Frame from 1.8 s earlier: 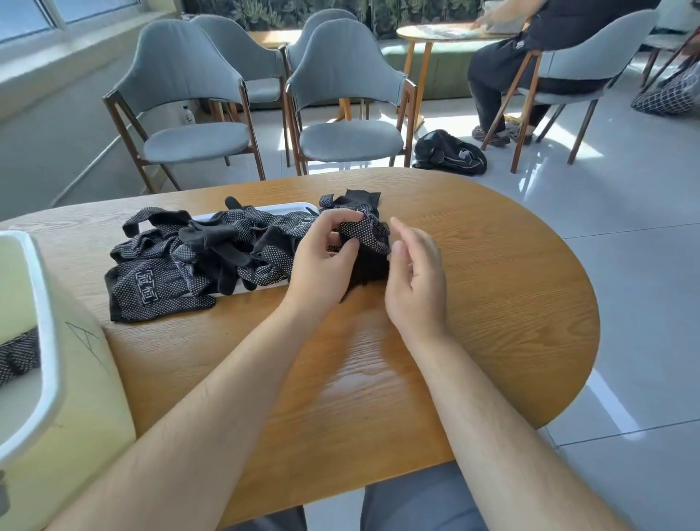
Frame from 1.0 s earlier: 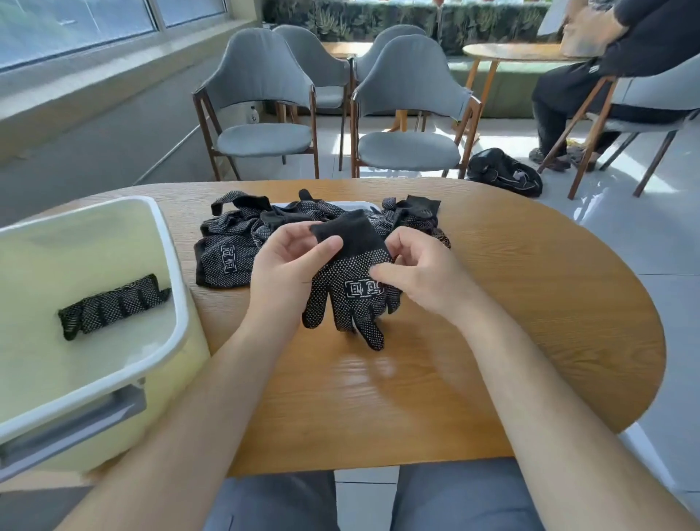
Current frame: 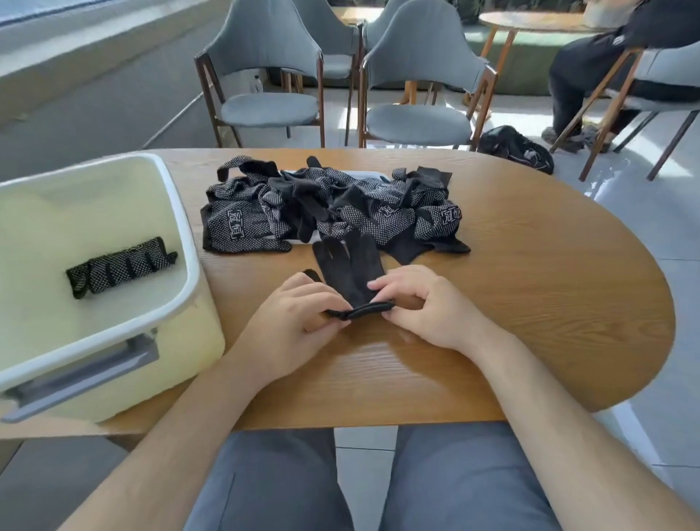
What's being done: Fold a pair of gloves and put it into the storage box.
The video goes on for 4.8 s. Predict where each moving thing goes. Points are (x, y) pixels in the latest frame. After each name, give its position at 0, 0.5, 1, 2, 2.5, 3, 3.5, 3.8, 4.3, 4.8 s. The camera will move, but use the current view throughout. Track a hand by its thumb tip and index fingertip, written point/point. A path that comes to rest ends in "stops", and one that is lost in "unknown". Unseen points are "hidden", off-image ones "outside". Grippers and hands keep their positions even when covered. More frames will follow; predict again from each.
black dotted work glove: (351, 274) (354, 324) (356, 322) (362, 330) stops
black dotted work glove: (440, 224) (440, 224) (440, 224) (471, 214) (484, 222) (441, 235) (371, 223) (368, 185) (358, 314) (360, 302)
left hand: (347, 320)/(349, 313) (314, 363)/(338, 366) (370, 356)/(363, 296) (439, 246)/(460, 205) (457, 251)/(470, 232) (421, 184)/(416, 200) (352, 188)/(349, 201) (348, 174)/(349, 166) (350, 366)/(341, 359) (346, 330)/(342, 328)
right hand: (385, 313)/(377, 307) (380, 318)/(367, 315) (372, 312)/(366, 277) (465, 243)/(459, 219) (482, 250)/(472, 244) (444, 193)/(436, 191) (378, 188)/(377, 189) (384, 182)/(384, 169) (373, 364)/(369, 355) (376, 340)/(368, 323)

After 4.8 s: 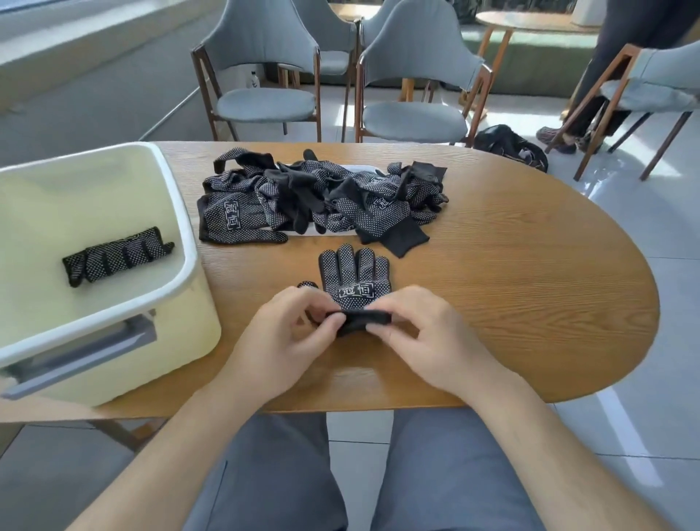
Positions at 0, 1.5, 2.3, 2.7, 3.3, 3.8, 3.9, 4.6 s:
black dotted work glove: (357, 317) (372, 234) (364, 304) (356, 315) (358, 317) (362, 312) stops
black dotted work glove: (354, 287) (375, 227) (365, 294) (354, 301) (350, 302) (359, 301) stops
left hand: (341, 316)/(337, 314) (359, 176)/(348, 175) (332, 351)/(343, 343) (352, 333)/(341, 315) (338, 324)/(324, 281) (358, 287)/(333, 247) (356, 290)/(331, 247) (362, 295)/(339, 254)
right hand: (370, 326)/(362, 310) (386, 173)/(382, 166) (390, 357)/(388, 348) (346, 290)/(337, 262) (328, 301)/(321, 283) (337, 250)/(336, 250) (336, 248)/(335, 248) (351, 248)/(352, 248)

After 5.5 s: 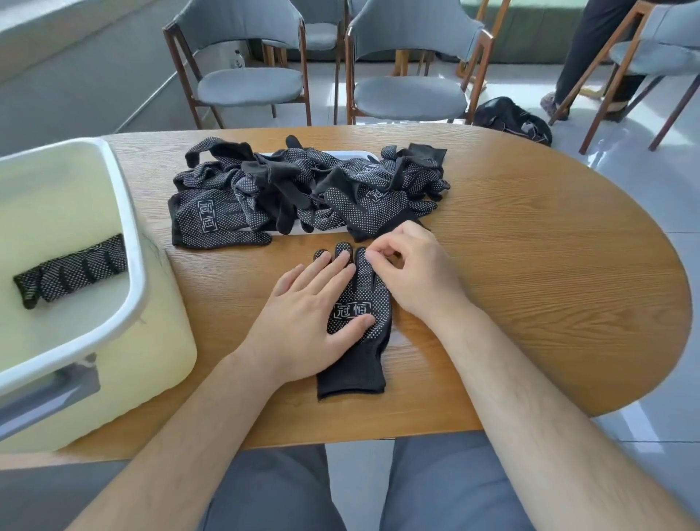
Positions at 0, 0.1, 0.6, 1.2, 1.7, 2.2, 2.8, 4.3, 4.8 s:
left hand: (371, 310)/(354, 253) (371, 311)/(353, 253) (371, 317)/(369, 269) (367, 324)/(377, 290) (336, 329)/(327, 307) (335, 337)/(332, 304) (347, 312)/(336, 301) (344, 293)/(335, 293) (344, 294)/(333, 295)
right hand: (368, 251)/(369, 253) (362, 254)/(364, 253) (389, 246)/(385, 245) (384, 250)/(382, 253) (342, 297)/(335, 276) (346, 333)/(337, 287) (382, 265)/(392, 247) (361, 249)/(360, 233) (338, 245)/(344, 237)

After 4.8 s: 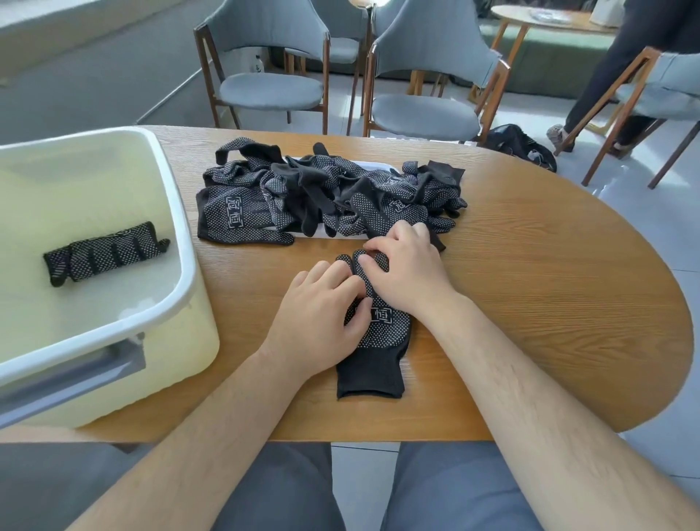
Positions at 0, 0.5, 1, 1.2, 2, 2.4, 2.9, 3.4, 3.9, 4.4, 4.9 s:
black dotted work glove: (376, 332) (375, 331) (372, 329) (372, 328) (364, 337) (369, 326) (373, 328) (372, 324) (370, 312) stops
black dotted work glove: (378, 322) (378, 321) (373, 320) (373, 320) (361, 329) (371, 316) (374, 319) (372, 316) (370, 306) stops
left hand: (365, 297)/(354, 297) (363, 294)/(351, 297) (353, 321)/(352, 306) (355, 322)/(355, 306) (311, 286)/(306, 285) (367, 345)/(366, 337) (372, 384)/(367, 365) (374, 370)/(363, 356) (355, 327)/(356, 289) (364, 348)/(359, 324) (358, 353)/(358, 319)
right hand: (360, 251)/(364, 243) (362, 248)/(358, 238) (338, 255)/(341, 255) (343, 254)/(343, 249) (319, 288)/(316, 274) (381, 337)/(380, 325) (380, 387)/(378, 345) (386, 367)/(385, 348) (384, 324)/(381, 303) (385, 322)/(383, 312) (387, 348)/(376, 318)

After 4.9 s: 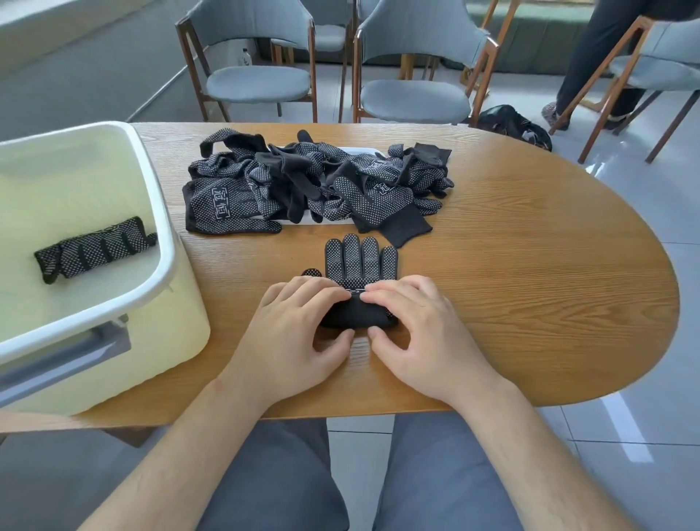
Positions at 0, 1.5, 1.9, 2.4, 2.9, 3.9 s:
black dotted work glove: (359, 291) (368, 305) (368, 295) (357, 283) (369, 266) (11, 200)
black dotted work glove: (359, 285) (370, 301) (368, 293) (357, 281) (369, 263) (11, 197)
left hand: (346, 333)/(346, 300) (356, 303)/(353, 284) (349, 274)/(351, 275) (322, 278)/(298, 262) (355, 253)/(358, 249) outside/(2, 180)
right hand: (375, 327)/(364, 298) (393, 306)/(387, 290) (388, 268)/(395, 272) (388, 265)/(387, 268) (407, 251)/(403, 253) (42, 189)/(23, 183)

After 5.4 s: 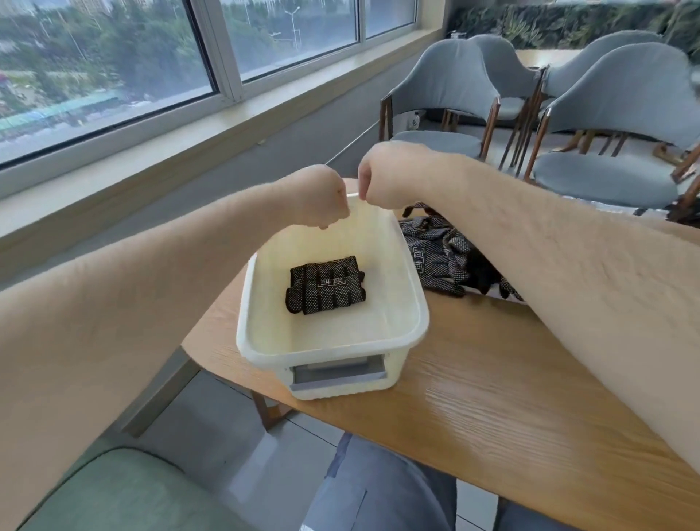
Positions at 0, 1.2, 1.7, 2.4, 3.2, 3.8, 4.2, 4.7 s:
black dotted work glove: hidden (595, 299) (604, 297) (616, 309) outside (656, 280) (577, 398) (578, 403)
black dotted work glove: hidden hidden hidden hidden (662, 321) (662, 321) (662, 321) (608, 311)
left hand: (337, 207)/(333, 219) (578, 303)/(567, 294) (607, 303)/(574, 293) (603, 303)/(580, 298) (597, 299)/(596, 305) (627, 262)/(630, 256) (521, 428)/(545, 430) (543, 362)/(569, 379)
right hand: (381, 186)/(364, 196) (597, 313)/(613, 298) (640, 298)/(637, 298) (635, 326)/(632, 320) outside outside (617, 405)/(612, 409) (601, 316)/(611, 306)

